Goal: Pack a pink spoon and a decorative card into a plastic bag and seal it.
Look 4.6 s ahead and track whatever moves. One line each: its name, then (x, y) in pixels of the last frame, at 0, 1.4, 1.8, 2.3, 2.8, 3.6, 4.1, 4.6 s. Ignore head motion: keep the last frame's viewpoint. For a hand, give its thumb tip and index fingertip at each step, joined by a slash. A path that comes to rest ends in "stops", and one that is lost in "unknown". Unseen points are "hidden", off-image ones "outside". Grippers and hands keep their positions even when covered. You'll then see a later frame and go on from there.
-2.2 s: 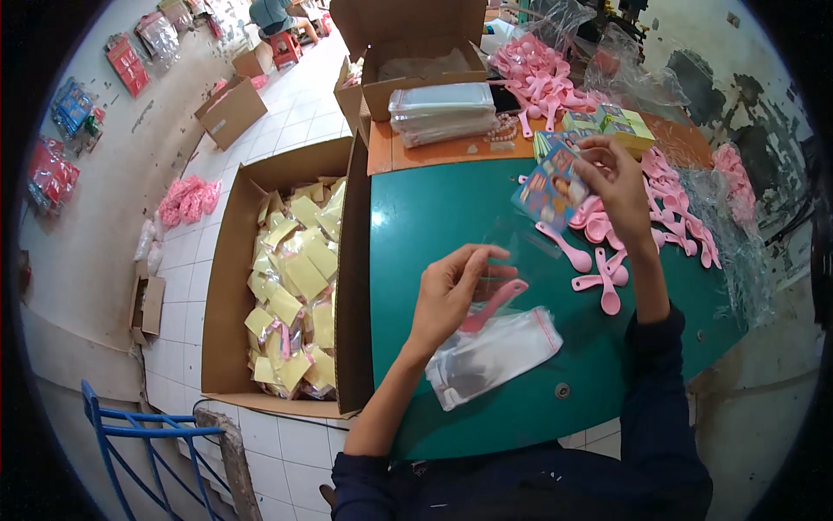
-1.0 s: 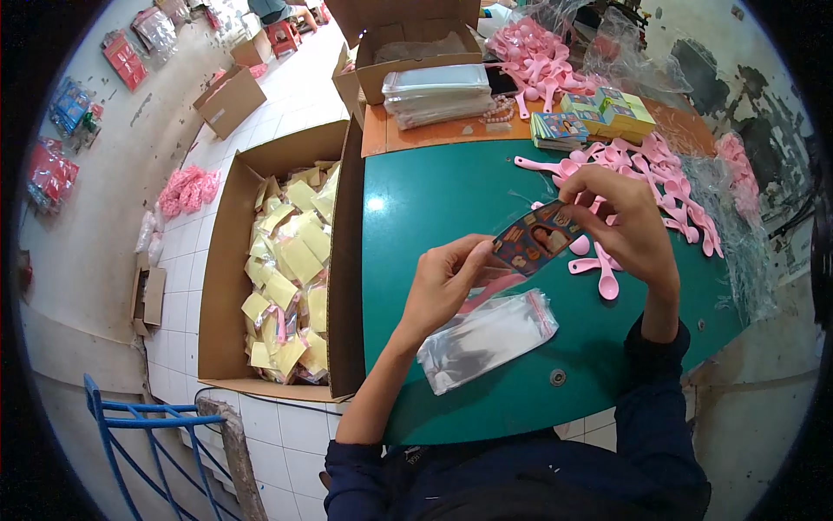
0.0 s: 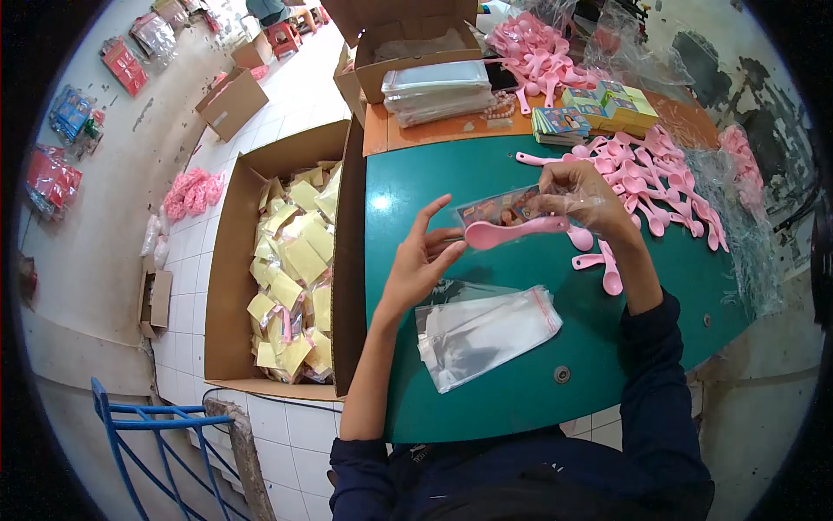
pink plastic spoon: (514, 231) (482, 229) (486, 227) (483, 229) (482, 234) (445, 218) stops
picture card with yellow back: (501, 210) (468, 197) (467, 201) (458, 204) (463, 204) (441, 180) stops
clear plastic bag: (518, 218) (472, 213) (472, 215) (461, 209) (467, 205) (442, 183) stops
pink plastic spoon: (577, 236) (577, 236) (577, 236) (577, 236) (577, 236) (575, 238) (553, 245) (518, 220)
clear plastic bag: hidden hidden hidden hidden hidden (481, 299) (488, 274) (486, 276)
left hand: (461, 242)/(445, 196) (465, 244)/(462, 224) (461, 241)/(469, 231) (460, 245)/(452, 246) (456, 238)/(446, 233) (508, 300)/(507, 285) (488, 264)/(483, 256) (483, 251)/(486, 232)
right hand: (532, 201)/(532, 199) (675, 170)/(679, 158) (500, 241)/(498, 220) (492, 232)/(493, 233) (490, 226)/(495, 223) (553, 191)/(550, 179) (554, 207)/(555, 204) (536, 186)/(547, 172)

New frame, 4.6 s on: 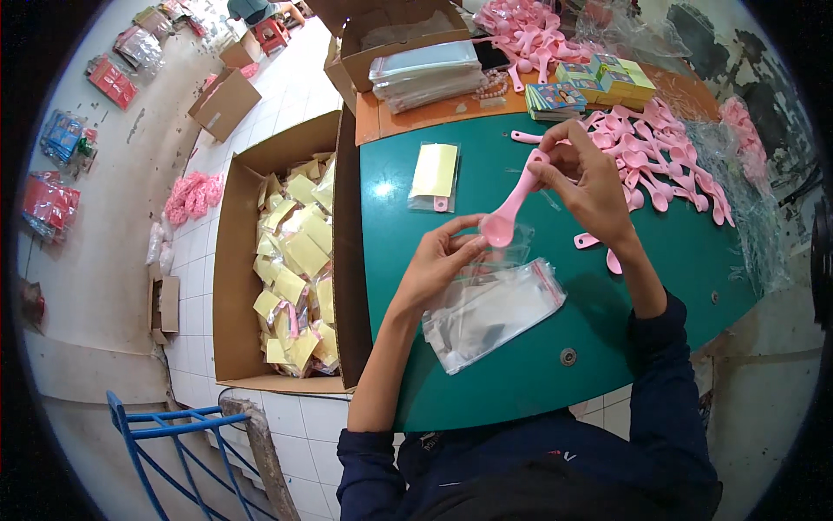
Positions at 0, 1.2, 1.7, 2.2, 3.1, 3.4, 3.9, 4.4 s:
pink plastic spoon: (514, 202) (444, 252) (439, 217) (465, 233) (505, 151) (473, 176) (462, 142) hidden
picture card with yellow back: hidden (549, 102) (502, 134) (490, 199) (505, 138) (478, 157) (461, 128) (447, 179)
clear plastic bag: (488, 258) (443, 234) (444, 205) (471, 219) (511, 146) (481, 164) (467, 136) (449, 193)
left hand: (484, 233)/(486, 213) (425, 180)/(459, 182) (450, 157)/(464, 169) (497, 179)/(497, 167) (447, 155)/(447, 153) (442, 152)/(435, 141) (425, 142)/(398, 140) (442, 215)/(423, 191)
right hand: (534, 164)/(545, 149) (562, 91)/(578, 92) (542, 122)/(532, 105) (514, 183)/(512, 178) (523, 145)/(526, 149) (506, 153)/(496, 151) (501, 152)/(494, 137) (465, 228)/(461, 215)

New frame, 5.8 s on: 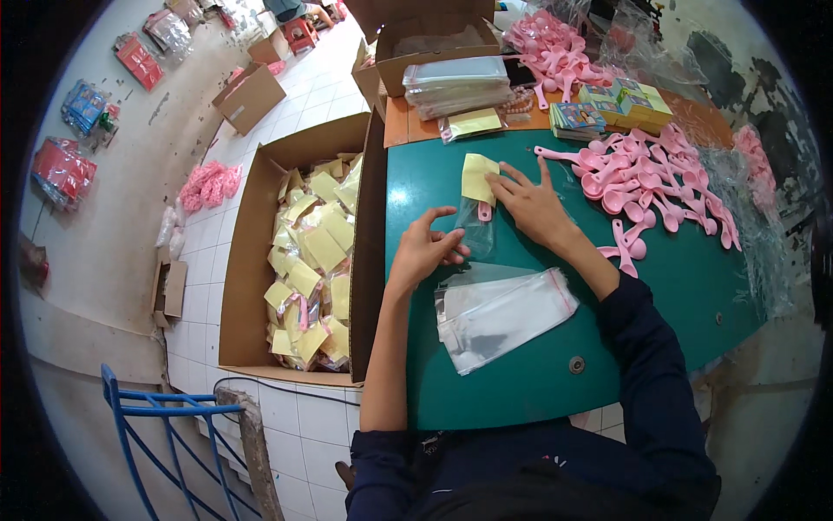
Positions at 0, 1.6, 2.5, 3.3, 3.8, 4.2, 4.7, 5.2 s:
pink plastic spoon: (484, 210) (487, 217) (497, 220) (481, 187) (483, 180) stops
picture card with yellow back: (479, 178) (466, 189) (474, 193) (460, 162) (461, 152) stops
clear plastic bag: (478, 202) (470, 201) (476, 201) (462, 169) (463, 157) stops
pink plastic spoon: (617, 251) (617, 251) (617, 251) (617, 251) (629, 243) (572, 169) (530, 136) (521, 157)
clear plastic bag: hidden hidden hidden hidden (495, 283) (492, 242) (486, 199) (493, 199)
left hand: (461, 227)/(455, 212) (458, 228)/(476, 214) (472, 218)/(463, 225) (453, 187)/(443, 161) (517, 278)/(516, 264) (521, 217)/(516, 215) (497, 176)/(494, 163) (494, 170)/(498, 157)
right hand: (512, 197)/(494, 182) (635, 168)/(634, 137) (502, 208)/(507, 206) (558, 220)/(545, 201) (632, 209)/(631, 198) (590, 124)/(585, 112) (560, 103)/(558, 91) (542, 118)/(551, 107)

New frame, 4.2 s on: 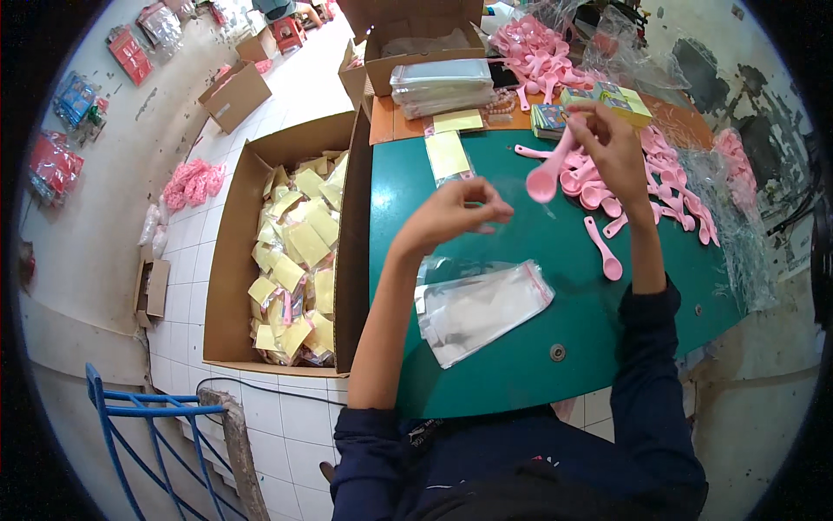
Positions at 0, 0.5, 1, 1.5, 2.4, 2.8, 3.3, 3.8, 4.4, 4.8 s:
pink plastic spoon: (552, 163) (513, 136) (505, 155) (468, 196) (471, 221) (469, 220) (476, 243) (503, 204) (483, 261) (504, 241)
picture card with yellow back: hidden hidden hidden hidden (531, 149) (527, 160) (512, 215) (495, 185) (476, 212) (476, 211)
clear plastic bag: (475, 234) (470, 193) (477, 193) (469, 187) (477, 207) (475, 207) (485, 230) (502, 194) (479, 226) (478, 226)
left hand: (504, 211)/(499, 209) (481, 171)/(479, 160) (478, 166)/(483, 154) (461, 144)/(481, 154) (478, 163)/(491, 173) (481, 160)/(493, 179) (512, 203)/(505, 170) (477, 212)/(479, 155) (471, 250)/(447, 220) (475, 258)/(440, 210)
right hand: (570, 124)/(566, 113) (542, 104)/(541, 93) (525, 118)/(533, 108) (531, 101)/(515, 103) (553, 133)/(547, 110) (555, 145)/(555, 128) (524, 210)/(520, 197) (538, 187)/(545, 180) (494, 270)/(490, 254) (488, 283)/(487, 265)

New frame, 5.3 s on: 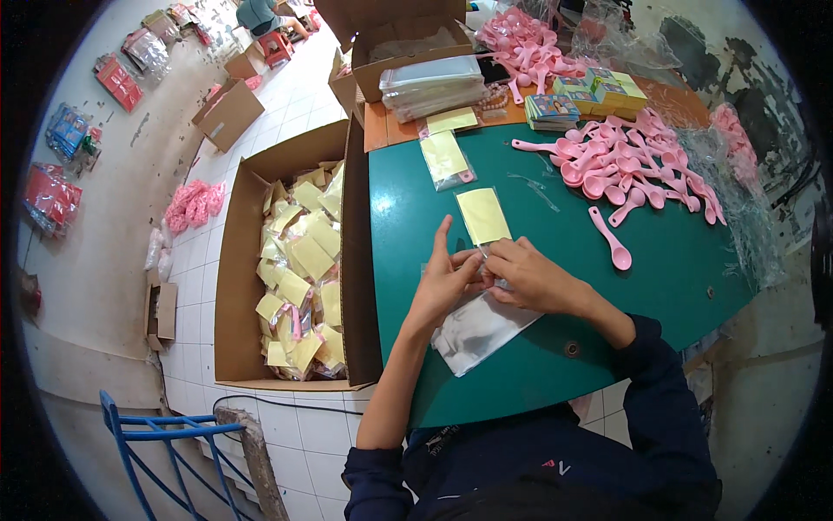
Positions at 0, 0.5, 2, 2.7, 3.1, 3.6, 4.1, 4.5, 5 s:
pink plastic spoon: (531, 210) (552, 184) hidden (475, 214) (491, 213) (475, 198) (479, 224) (479, 263) (478, 266)
picture card with yellow back: (483, 216) (529, 211) (480, 208) hidden hidden (469, 198) (455, 202) (457, 232) (456, 233)
clear plastic bag: (485, 227) (536, 207) (482, 207) (489, 199) (492, 207) (475, 195) (458, 210) (460, 240) (459, 240)
left hand: (480, 254)/(449, 219) (466, 246)/(456, 219) (469, 196)/(460, 191) (471, 204)/(472, 200) (469, 210)/(470, 205) (453, 191)/(457, 187) (454, 258)/(450, 250) (462, 289)/(455, 288) (450, 285)/(442, 280)
right hand: (493, 289)/(493, 279) (648, 178)/(649, 177) (494, 231)/(500, 198) (495, 210)/(511, 185) (653, 185)/(647, 189) (501, 198)/(500, 184) (503, 246)/(502, 237) (497, 273)/(496, 275) (493, 269)/(496, 266)

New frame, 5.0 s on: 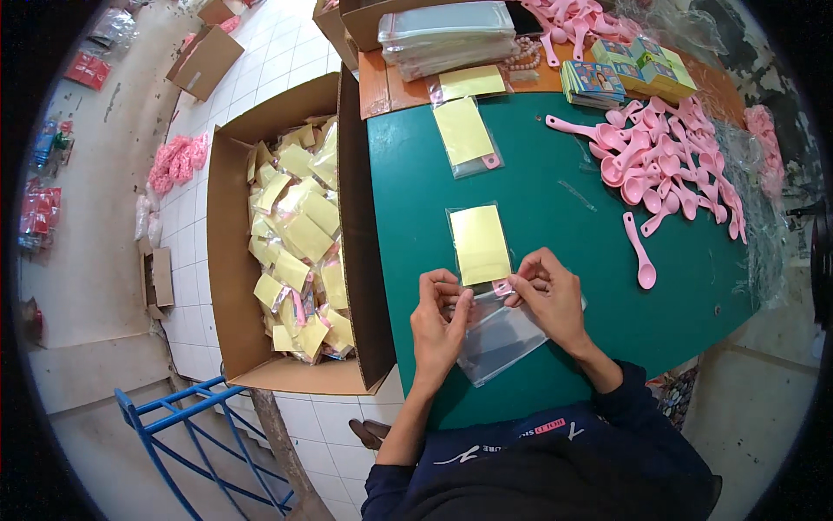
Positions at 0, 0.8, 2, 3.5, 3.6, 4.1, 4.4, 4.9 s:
pink plastic spoon: (501, 287) (495, 165) stops
picture card with yellow back: (479, 244) (480, 126) stops
clear plastic bag: (482, 251) (482, 135) stops
pink plastic spoon: (640, 253) (634, 231) (575, 273) (491, 355) (490, 348) (482, 308) (491, 311) (507, 339)
picture card with yellow back: hidden (599, 82) (599, 82) (587, 87) (587, 86) (585, 93) (556, 250) (527, 307)
clear plastic bag: hidden (482, 292) (490, 309) (485, 335) (485, 330) (487, 284) (497, 300) (513, 328)
left hand: (465, 288)/(457, 281) (533, 300)/(534, 282) (518, 312)/(511, 285) (458, 344)/(493, 321) (454, 334)/(489, 315) (474, 259)/(498, 259) (495, 271)/(513, 273) (517, 305)/(516, 254)
right hand: (513, 274)/(516, 268) (637, 235)/(644, 219) (610, 256)/(627, 227) (604, 73)/(615, 77) (607, 72)/(615, 72) (622, 90)/(622, 81) (601, 231)/(599, 218) (539, 312)/(537, 295)

